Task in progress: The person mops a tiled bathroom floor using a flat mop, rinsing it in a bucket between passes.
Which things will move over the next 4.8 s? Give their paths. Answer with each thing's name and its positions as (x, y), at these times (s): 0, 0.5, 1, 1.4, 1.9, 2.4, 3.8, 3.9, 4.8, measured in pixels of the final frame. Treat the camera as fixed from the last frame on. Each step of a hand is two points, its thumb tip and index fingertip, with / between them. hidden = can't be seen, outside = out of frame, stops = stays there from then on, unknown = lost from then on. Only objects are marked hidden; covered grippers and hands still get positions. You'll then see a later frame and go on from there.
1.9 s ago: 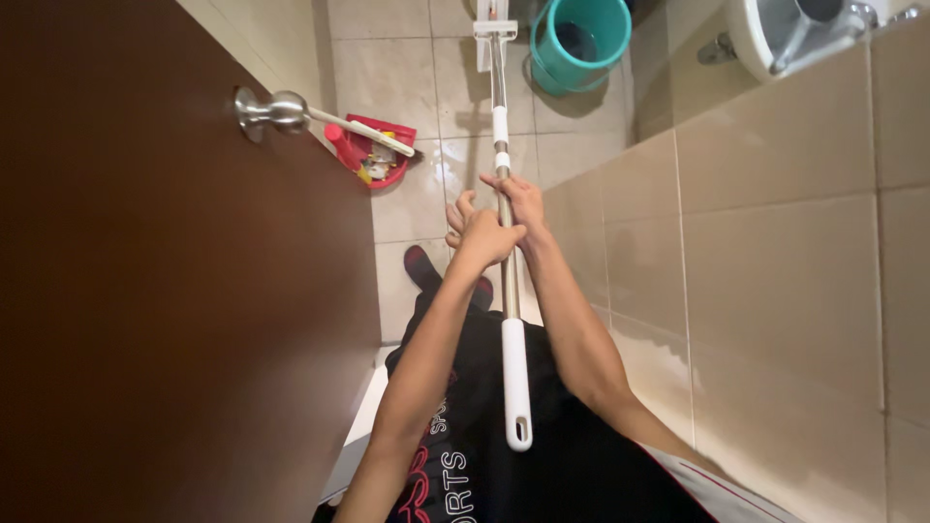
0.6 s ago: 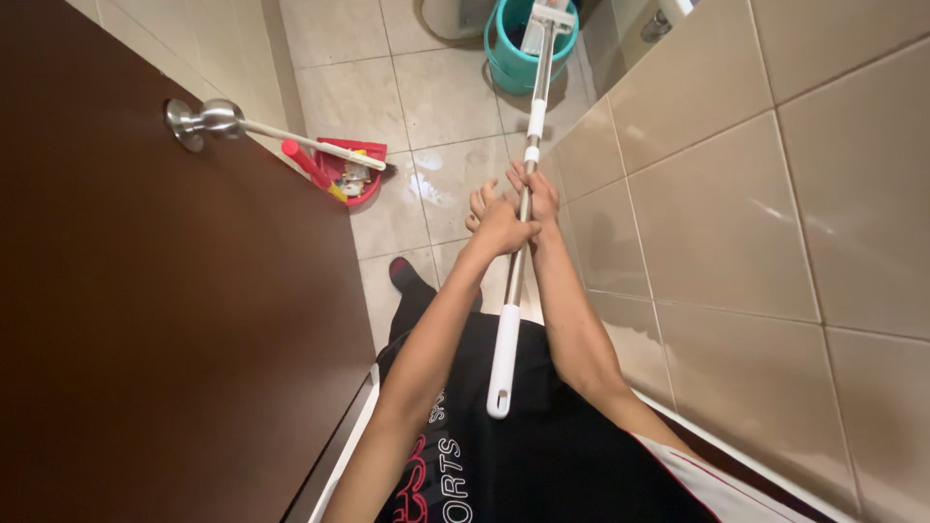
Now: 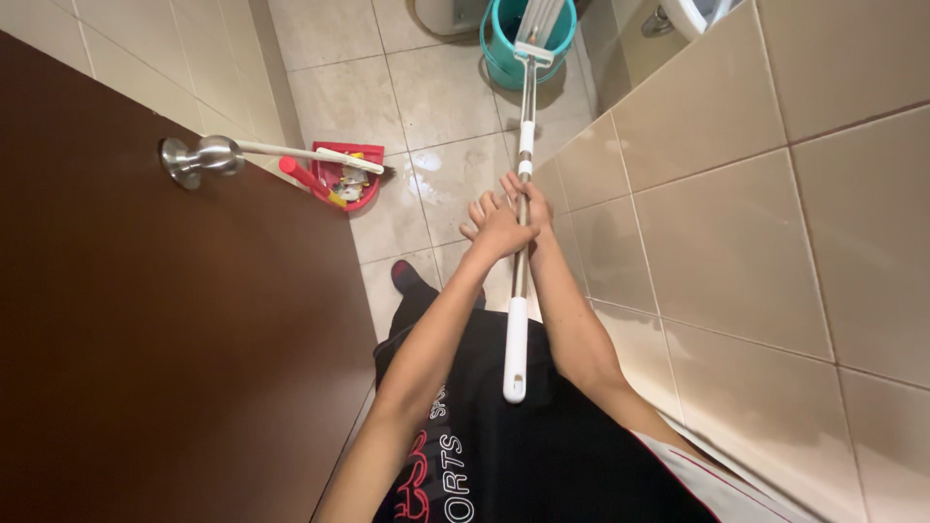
white flat mop with metal handle: (525, 169) (518, 158) (521, 135) (519, 134) (517, 130) (510, 101) (512, 137) (507, 140) (492, 131)
left hand: (538, 234)/(505, 202) (523, 221)/(511, 210) (517, 227)/(520, 210) (561, 250)/(553, 221) (548, 232)/(537, 231) (529, 215)/(527, 208) (549, 258)/(539, 250) stops
right hand: (521, 172)/(501, 162) (509, 170)/(510, 164) (520, 173)/(527, 151) (526, 187)/(525, 167) (503, 215)/(504, 188) (491, 197)/(497, 178) (511, 232)/(517, 205) (506, 235)/(514, 208) (501, 232)/(497, 214)

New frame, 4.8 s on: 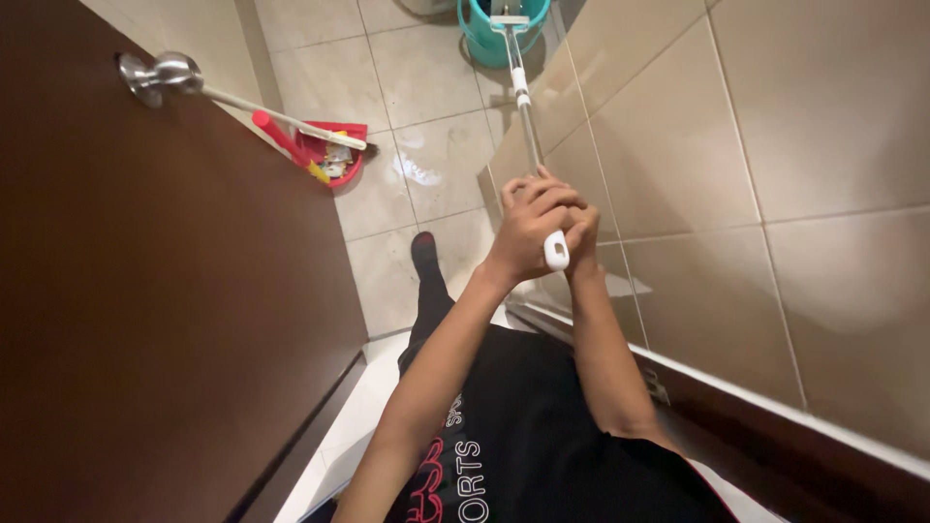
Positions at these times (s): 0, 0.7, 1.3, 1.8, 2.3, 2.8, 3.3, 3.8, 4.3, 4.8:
white flat mop with metal handle: (523, 102) (526, 79) (534, 87) (513, 121) (515, 126) (511, 124) (520, 118) (527, 103) (525, 113) (526, 123)
left hand: (585, 229)/(570, 226) (575, 206)/(545, 192) (569, 210)/(551, 204) (558, 246)/(542, 237) (565, 262)/(547, 255) (558, 257)/(539, 248) (556, 256)/(536, 242) (555, 245)/(535, 234) (559, 251)/(537, 239) (564, 272)/(542, 261)
right hand: (529, 207)/(525, 190) (531, 175)/(534, 170) (532, 187)/(531, 173) (519, 222)/(518, 207) (521, 232)/(521, 217) (519, 233)/(521, 223) (530, 217)/(531, 208) (522, 215)/(524, 208) (523, 221)/(527, 211) (528, 241)/(531, 225)

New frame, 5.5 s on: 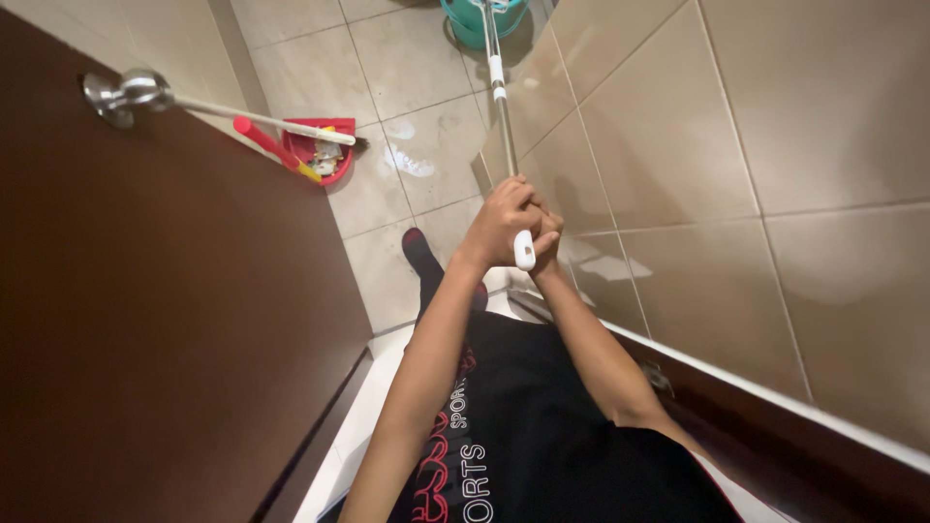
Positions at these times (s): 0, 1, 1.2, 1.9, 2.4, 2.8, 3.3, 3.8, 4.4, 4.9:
white flat mop with metal handle: (500, 96) (509, 66) (511, 72) (496, 98) (508, 101) (508, 104) (523, 119) (518, 131) (530, 129) (557, 109)
left hand: (551, 237)/(528, 231) (540, 215)/(517, 205) (542, 222)/(518, 211) (540, 246)/(514, 237) (557, 243)/(534, 239) (552, 235)/(529, 231) (576, 279)/(559, 269) (485, 177)/(498, 190) (521, 170)/(540, 169) (549, 162)/(568, 146)
right hand: (513, 214)/(515, 203) (507, 196)/(508, 185) (508, 196)/(509, 187) (501, 219)/(507, 217) (514, 224)/(516, 205) (512, 222)/(524, 191) (547, 192)/(523, 195) (527, 213)/(514, 214) (530, 226)/(525, 244) (551, 261)/(546, 245)

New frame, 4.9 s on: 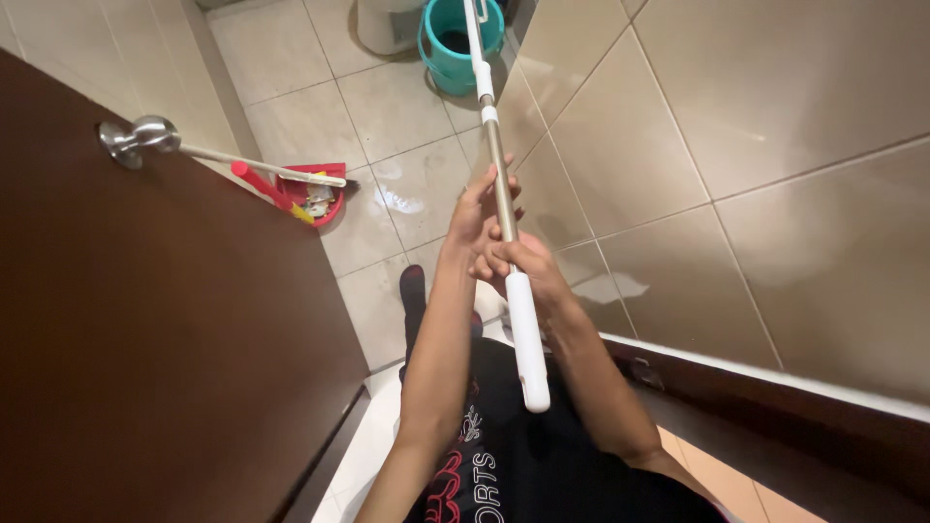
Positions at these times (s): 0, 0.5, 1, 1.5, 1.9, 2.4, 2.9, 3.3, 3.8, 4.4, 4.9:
white flat mop with metal handle: (490, 118) (480, 151) (475, 151) (464, 149) (466, 147) (464, 145) (479, 137) (477, 131) (471, 131) (453, 112) (447, 105)
left hand: (492, 167)/(509, 156) (486, 192)/(502, 179) (480, 188)/(492, 183) (466, 184)/(478, 180) (468, 179)/(482, 196) (468, 178)/(482, 194) (482, 185)/(490, 188) (491, 205)/(494, 185) (509, 214)/(493, 208) (502, 192)/(497, 185) (495, 192)/(490, 189)
right hand: (498, 247)/(493, 234) (502, 260)/(498, 251) (478, 245)/(481, 256) (460, 247)/(458, 245) (463, 240)/(457, 238) (470, 239)/(460, 234) (488, 216)/(479, 222) (503, 213)/(480, 213) (470, 259)/(477, 215) (464, 210)/(477, 180) (459, 193)/(454, 183)

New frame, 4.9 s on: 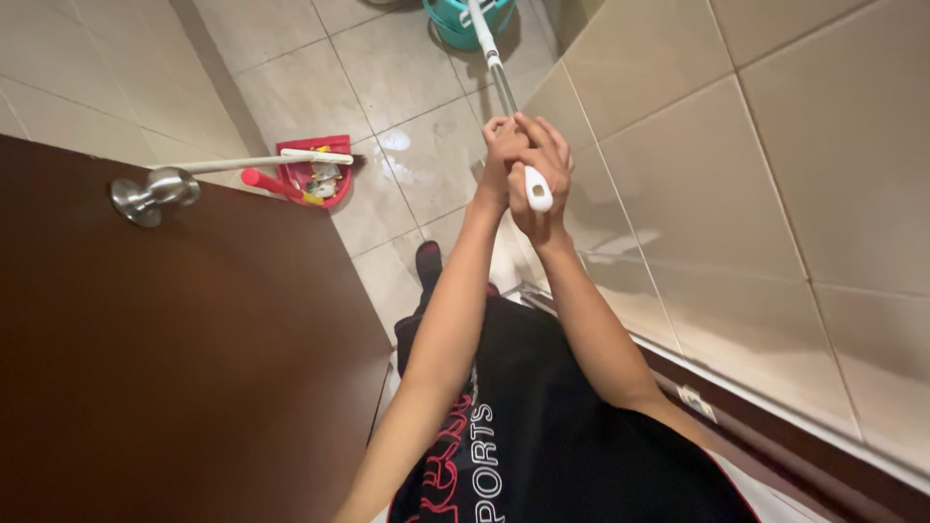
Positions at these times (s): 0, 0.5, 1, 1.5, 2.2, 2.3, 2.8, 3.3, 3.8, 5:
white flat mop with metal handle: (494, 64) (505, 91) (496, 107) (491, 100) (500, 72) (498, 73) (505, 92) (503, 123) (500, 124) (483, 85)
left hand: (545, 158)/(539, 155) (551, 192)/(546, 181) (547, 210)/(544, 205) (541, 202)/(531, 199) (532, 178)/(518, 178) (536, 179)/(520, 178) (541, 202)/(533, 196) (544, 222)/(544, 217) (555, 230)/(548, 218) (525, 200)/(517, 194)
right hand: (515, 169)/(508, 156) (518, 212)/(522, 210) (508, 233)/(517, 239) (501, 226)/(508, 228) (495, 193)/(500, 196) (499, 191)/(504, 196) (511, 214)/(516, 215) (520, 265)/(530, 267) (521, 240)/(527, 250) (486, 213)/(491, 226)

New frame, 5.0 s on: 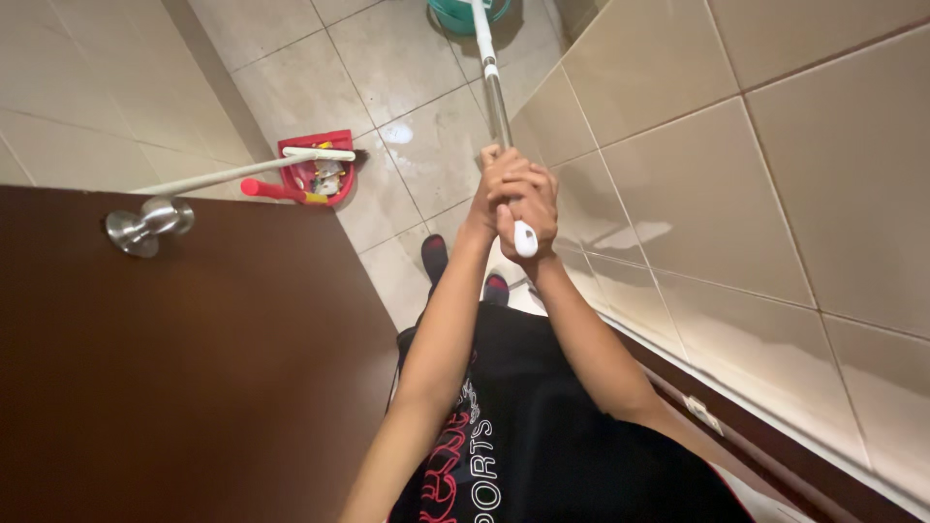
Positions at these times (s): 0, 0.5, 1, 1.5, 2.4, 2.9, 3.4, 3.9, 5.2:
white flat mop with metal handle: (491, 73) (496, 83) (505, 93) (502, 97) (506, 86) (512, 82) (521, 133) (536, 219) (488, 176)
left hand: (538, 190)/(529, 184) (541, 195)/(534, 195) (553, 195)/(545, 196) (556, 197)/(548, 197) (550, 195)/(543, 191) (546, 181)/(536, 180) (562, 183)/(543, 177) (566, 208)/(557, 219) (516, 181)/(511, 183)
right hand: (499, 205)/(505, 218) (507, 215)/(508, 225) (524, 230)/(527, 241) (527, 229)/(532, 239) (516, 220)/(524, 227) (514, 208)/(521, 213) (537, 307)/(557, 315) (588, 458)/(619, 464) (566, 309)/(581, 310)

